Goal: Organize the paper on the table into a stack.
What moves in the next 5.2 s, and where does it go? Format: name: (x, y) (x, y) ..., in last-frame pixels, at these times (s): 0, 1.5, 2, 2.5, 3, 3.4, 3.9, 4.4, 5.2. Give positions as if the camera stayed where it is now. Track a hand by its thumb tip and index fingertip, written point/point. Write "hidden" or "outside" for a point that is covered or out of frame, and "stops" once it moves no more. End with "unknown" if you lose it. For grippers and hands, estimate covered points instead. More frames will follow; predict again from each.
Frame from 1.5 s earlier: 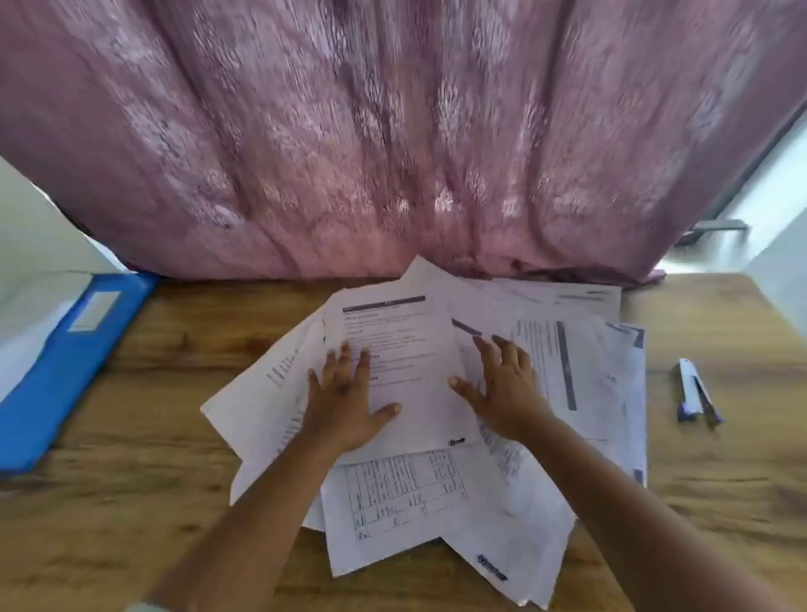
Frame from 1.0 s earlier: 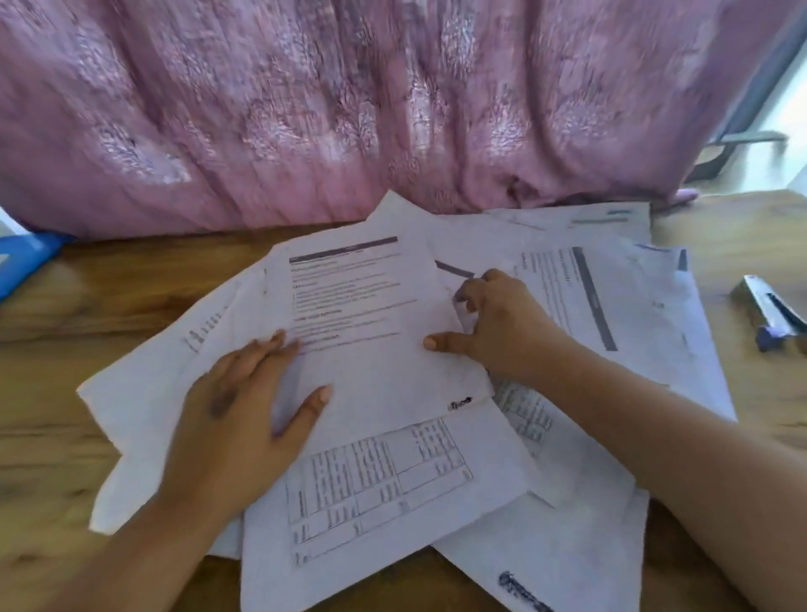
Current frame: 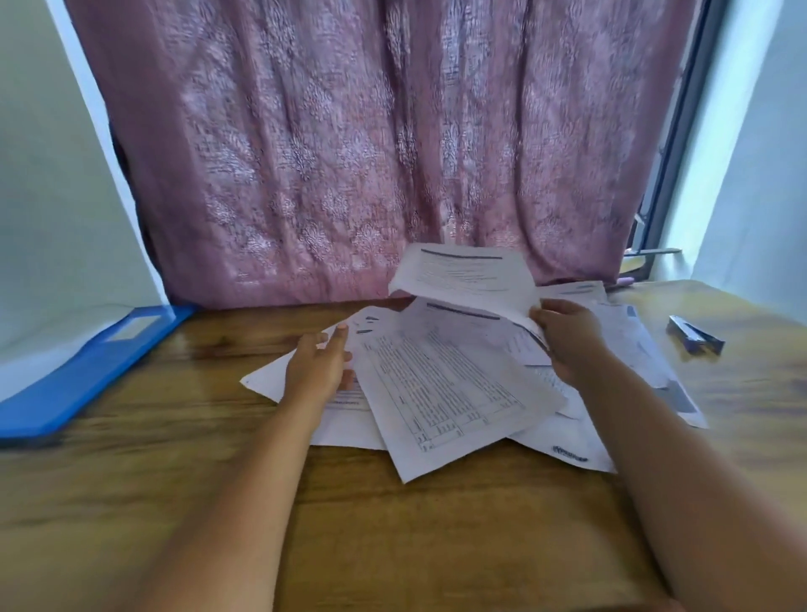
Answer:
stack of white printed papers: (485, 372) (482, 342) (453, 363) (445, 359) (488, 298) (497, 297) (407, 388) (456, 299) (447, 380)
printed sheet with dark header bar: (467, 278) (498, 287) (465, 350) (454, 349) (494, 285) (498, 291) (408, 375) (461, 289) (449, 375)
left hand: (337, 319)/(331, 335) (431, 412)/(397, 375) (368, 350)/(352, 351) (376, 375)/(380, 349) (359, 323)/(347, 343) (367, 389)/(340, 369) (372, 379)/(371, 358) (384, 326)/(407, 344) (400, 350)/(367, 350)
right hand: (532, 311)/(526, 308) (542, 319)/(538, 315) (519, 380)/(513, 377) (488, 356)/(532, 315) (526, 322)/(525, 309) (527, 321)/(519, 309) (452, 381)/(470, 348) (514, 333)/(511, 328) (513, 358)/(540, 356)

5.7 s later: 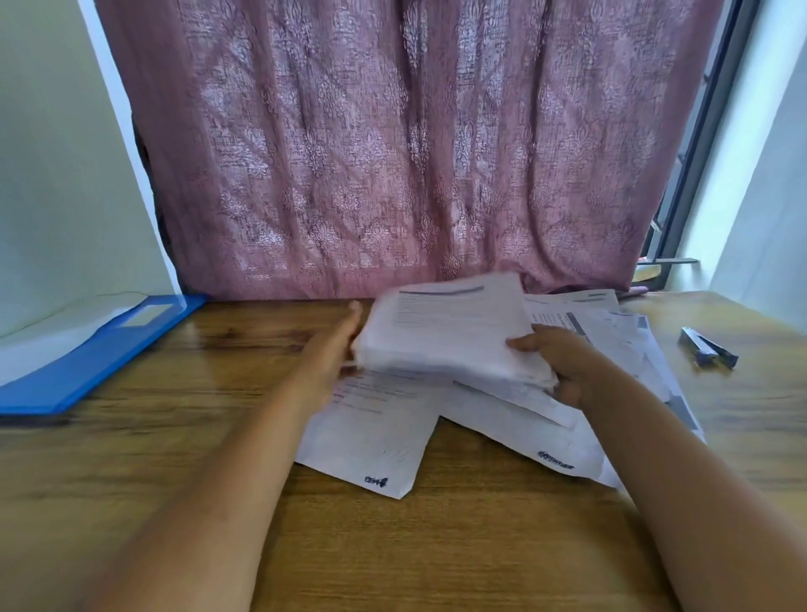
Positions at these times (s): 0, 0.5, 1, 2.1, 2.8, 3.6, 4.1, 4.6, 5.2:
stack of white printed papers: (448, 328) (439, 333) (426, 404) (427, 376) (514, 349) (492, 356) (481, 343) (510, 330) (483, 370)
printed sheet with dark header bar: (448, 322) (439, 324) (426, 399) (427, 363) (514, 343) (492, 351) (482, 331) (511, 320) (484, 359)
left hand: (364, 308)/(383, 329) (355, 391)/(320, 378) (388, 402)/(364, 382) (372, 327)/(390, 328) (454, 348)/(451, 374) (449, 369)/(427, 356) (408, 295)/(397, 319) (444, 326)/(439, 314) (435, 350)/(405, 351)
right hand: (507, 350)/(499, 341) (498, 350)/(491, 338) (469, 396)/(503, 366) (490, 368)/(477, 356) (538, 356)/(585, 326) (524, 354)/(526, 345) (540, 318)/(534, 305) (567, 331)/(597, 309) (521, 372)/(528, 352)

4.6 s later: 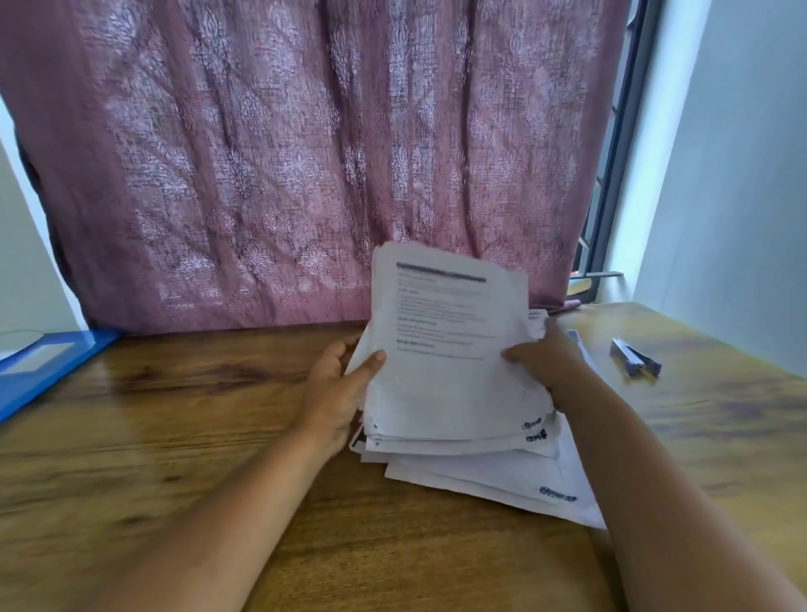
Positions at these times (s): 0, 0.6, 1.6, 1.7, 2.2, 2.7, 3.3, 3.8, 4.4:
stack of white printed papers: (451, 353) (427, 396) (386, 388) (385, 384) (383, 392) (352, 416) (377, 408) (349, 364) (313, 354)
printed sheet with dark header bar: (451, 343) (427, 384) (370, 369) (369, 363) (378, 372) (343, 393) (372, 386) (339, 338) (287, 328)
left hand: (382, 354)/(377, 341) (374, 380)/(344, 381) (335, 376)/(334, 362) (331, 367)/(333, 357) (314, 363)/(319, 355) (288, 385)/(292, 377) (320, 363)/(331, 369) (288, 345)/(297, 338) (257, 349)/(275, 346)
right hand: (507, 351)/(534, 326) (465, 396)/(472, 373) (515, 355)/(511, 350) (531, 342)/(525, 336) (471, 362)/(448, 349) (473, 393)/(502, 358) (456, 372)/(433, 350) (462, 367)/(507, 362) (487, 352)/(493, 352)

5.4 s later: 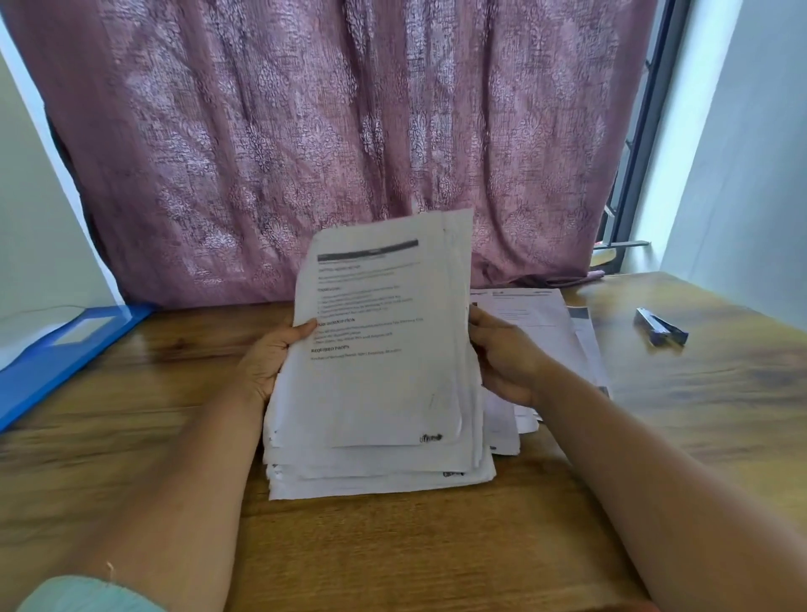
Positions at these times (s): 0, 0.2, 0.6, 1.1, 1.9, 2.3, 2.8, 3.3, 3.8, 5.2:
stack of white printed papers: (381, 353) (398, 378) (395, 395) (405, 402) (420, 419) (418, 425) (426, 440) (433, 146) (465, 404) (444, 343)
printed sheet with dark header bar: (376, 338) (389, 355) (389, 376) (400, 385) (414, 394) (413, 393) (419, 401) (427, 157) (465, 428) (444, 359)
left hand: (323, 325)/(333, 318) (336, 343)/(328, 329) (342, 360)/(315, 349) (349, 341)/(328, 341) (372, 361)/(346, 350) (380, 359)/(358, 361) (363, 391)/(363, 381) (344, 127)/(288, 127) (368, 271)/(372, 264) (368, 305)/(355, 302)
right hand: (456, 329)/(434, 311) (483, 318)/(492, 313) (465, 342)/(488, 328) (489, 333)/(500, 330) (462, 363)/(478, 357) (462, 359)/(471, 361) (471, 383)/(472, 376) (532, 123)/(551, 87) (541, 272)/(542, 261) (515, 307)/(530, 293)

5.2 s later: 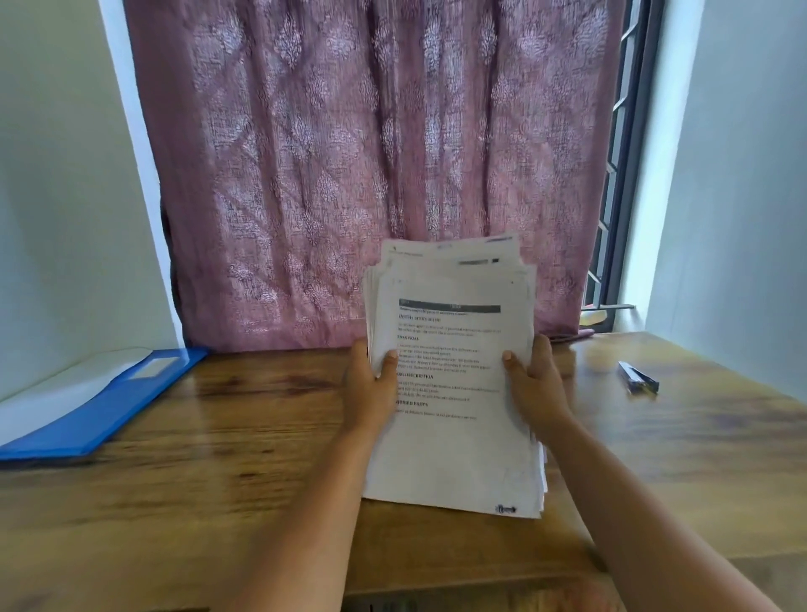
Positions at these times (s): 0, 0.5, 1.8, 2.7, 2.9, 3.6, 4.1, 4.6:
stack of white printed papers: (451, 379) (453, 327) (437, 399) (441, 357) (431, 343) (436, 354) (432, 362) (458, 424)
printed sheet with dark header bar: (451, 391) (450, 341) (432, 397) (443, 354) (434, 341) (438, 353) (435, 353) (455, 397)
left hand: (395, 348)/(385, 346) (405, 344)/(389, 344) (363, 402)/(365, 387) (362, 356)/(356, 352) (364, 352)/(352, 348) (366, 364)/(357, 366) (360, 382)/(364, 371) (397, 414)/(390, 408)
right hand: (505, 352)/(517, 342) (501, 345)/(524, 336) (498, 387)/(514, 395) (528, 344)/(528, 346) (513, 339)/(522, 341) (503, 374)/(521, 364) (529, 364)/(549, 374) (502, 425)/(496, 410)

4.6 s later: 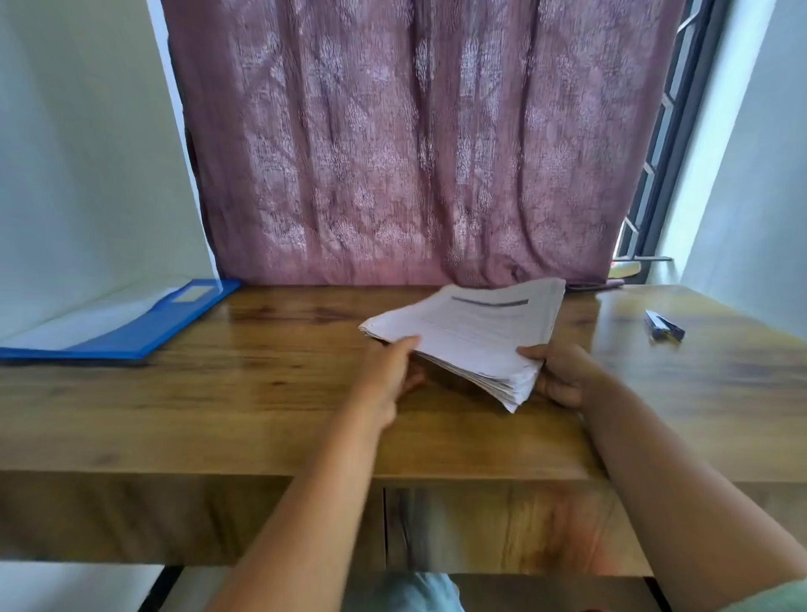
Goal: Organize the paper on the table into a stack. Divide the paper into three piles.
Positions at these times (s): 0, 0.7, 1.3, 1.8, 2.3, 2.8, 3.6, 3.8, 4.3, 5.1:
stack of white printed papers: (473, 334) (475, 382) (490, 388) stops
printed sheet with dark header bar: (473, 328) (476, 380) (490, 373) (473, 335) (455, 331) (314, 338) (255, 320) stops
left hand: (416, 338)/(410, 334) (418, 334)/(396, 342) (416, 347)/(406, 344) (399, 311)/(400, 331) (388, 358)/(375, 327) (250, 352)/(256, 345) (248, 344)/(236, 337) (245, 341)/(233, 325) (389, 348)/(371, 339) (418, 347)/(403, 343)
right hand: (517, 357)/(513, 345) (543, 342)/(537, 340) (521, 316)/(534, 320) (545, 290)/(537, 307) (520, 269)/(519, 273) (325, 364)/(336, 344) (288, 346)/(293, 335) (300, 313)/(298, 300) (512, 340)/(539, 346) (519, 347)/(533, 340)

